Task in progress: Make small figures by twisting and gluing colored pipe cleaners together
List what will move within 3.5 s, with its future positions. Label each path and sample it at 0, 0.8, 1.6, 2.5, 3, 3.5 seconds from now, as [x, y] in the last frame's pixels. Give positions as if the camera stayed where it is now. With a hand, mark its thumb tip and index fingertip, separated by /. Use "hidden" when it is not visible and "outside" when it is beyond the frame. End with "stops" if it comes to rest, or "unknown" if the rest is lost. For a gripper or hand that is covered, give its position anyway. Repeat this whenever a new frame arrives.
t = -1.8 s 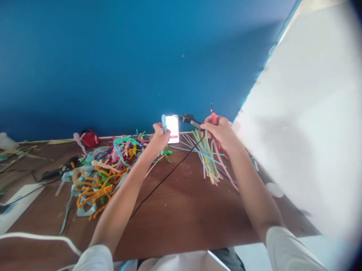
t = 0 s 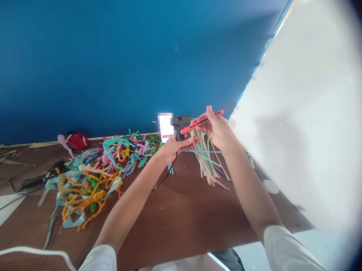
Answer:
black hot glue gun: [180, 124] [167, 134] [164, 135] [165, 135] stops
red utility knife: [202, 121] [193, 132] [183, 142] stops
left hand: [194, 139]/[190, 138] [171, 144]/[163, 146] [165, 145]/[159, 146] [166, 145]/[159, 146] [168, 145]/[164, 144] [168, 146]/[163, 147]
right hand: [208, 104]/[198, 119] [191, 133]/[194, 133] [193, 146]/[184, 143] [184, 141]/[180, 139] [185, 142]/[183, 143] [186, 141]/[182, 142]

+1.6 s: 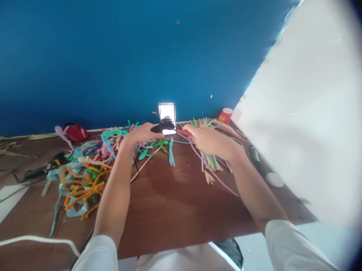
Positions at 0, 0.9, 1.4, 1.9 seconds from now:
right hand: [195, 137]/[186, 135] [185, 132]/[181, 130] stops

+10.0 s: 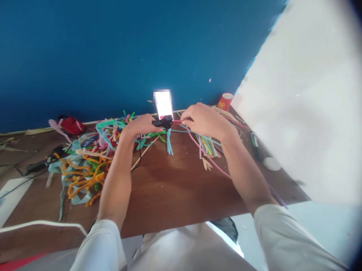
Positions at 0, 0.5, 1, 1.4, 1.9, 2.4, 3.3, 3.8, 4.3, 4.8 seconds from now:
black hot glue gun: hidden [164, 122] [164, 120] [163, 118] [162, 117] [161, 112] [144, 109] [141, 118] hidden hidden
red utility knife: hidden [180, 121] [179, 120] [178, 118] [177, 118] [190, 110] [196, 126] [200, 124] [209, 112] hidden

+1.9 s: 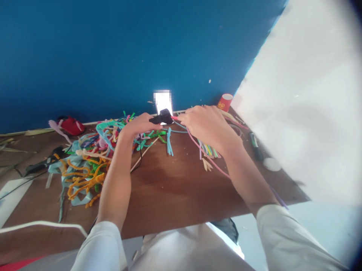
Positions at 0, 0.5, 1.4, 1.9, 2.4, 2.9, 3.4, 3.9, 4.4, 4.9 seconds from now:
black hot glue gun: [162, 117] [161, 113] [144, 110] [141, 118] hidden hidden hidden hidden hidden hidden
red utility knife: [177, 118] [190, 111] [197, 127] [200, 124] [209, 112] hidden hidden hidden hidden hidden
folded light blue pipe cleaner figure: [169, 142] [169, 142] [169, 142] [169, 142] [169, 142] [169, 142] [169, 142] [170, 142] [171, 113] [163, 112]
left hand: [163, 128]/[157, 129] [164, 122]/[155, 129] [148, 117]/[143, 122] [143, 120]/[138, 129] [143, 121]/[140, 125] [144, 117]/[140, 120] [156, 125]/[151, 131] [156, 121]/[147, 130] [165, 117]/[161, 127] [168, 110]/[167, 120]
right hand: [191, 120]/[180, 122] [202, 110]/[198, 115] [203, 124]/[206, 124] [208, 124]/[218, 125] [216, 112]/[221, 118] unknown

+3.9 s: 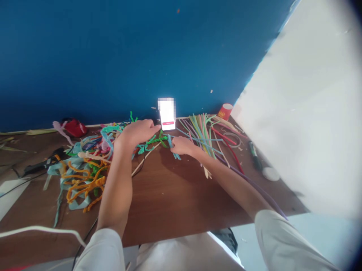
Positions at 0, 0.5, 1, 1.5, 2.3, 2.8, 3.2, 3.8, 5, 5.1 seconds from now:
folded light blue pipe cleaner figure: [173, 148] [178, 120] [170, 119] [173, 133] [169, 126] [167, 125] [169, 109] [175, 102] [181, 100] [181, 101]
single light blue pipe cleaner: [194, 139] [194, 139] [194, 139] [182, 138] [197, 107] [219, 79] [182, 101] [176, 110] [185, 104] [186, 104]
left hand: [161, 127]/[152, 135] [172, 123]/[167, 133] [175, 118]/[173, 127] [176, 132]/[173, 139] [174, 128]/[163, 133] [170, 128]/[162, 134] [172, 110]/[173, 115] [170, 113]/[172, 116] [176, 93]/[181, 110] [176, 93]/[180, 111]
right hand: [174, 150]/[175, 150] [177, 126]/[184, 134] [179, 125]/[185, 132] [186, 139]/[185, 138] [201, 114]/[202, 118] [225, 90]/[214, 89] [193, 105]/[190, 111] [183, 115]/[180, 118] [189, 109]/[187, 115] [188, 109]/[187, 115]

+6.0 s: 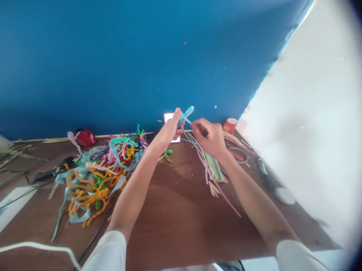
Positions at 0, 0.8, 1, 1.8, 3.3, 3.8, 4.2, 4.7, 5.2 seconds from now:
folded light blue pipe cleaner figure: [184, 117] [186, 117] [189, 118] [206, 132] [196, 122] [195, 119] [195, 118] [195, 115] [196, 120]
single light blue pipe cleaner: [189, 121] [190, 122] [192, 122] [209, 125] [200, 125] [196, 123] [197, 124] [195, 125] [202, 123]
left hand: [181, 106]/[182, 127] [183, 113]/[176, 126] [186, 115]/[177, 128] [204, 129]/[191, 139] [193, 118]/[186, 131] [193, 113]/[188, 130] [191, 109]/[188, 128] [191, 110]/[187, 129] [193, 114]/[183, 131]
right hand: [194, 128]/[192, 131] [193, 126]/[192, 131] [194, 124]/[194, 130] [209, 123]/[209, 128] [204, 127]/[200, 130] [199, 127]/[195, 129] [201, 127]/[199, 131] [197, 129]/[195, 134] [201, 124]/[202, 129]

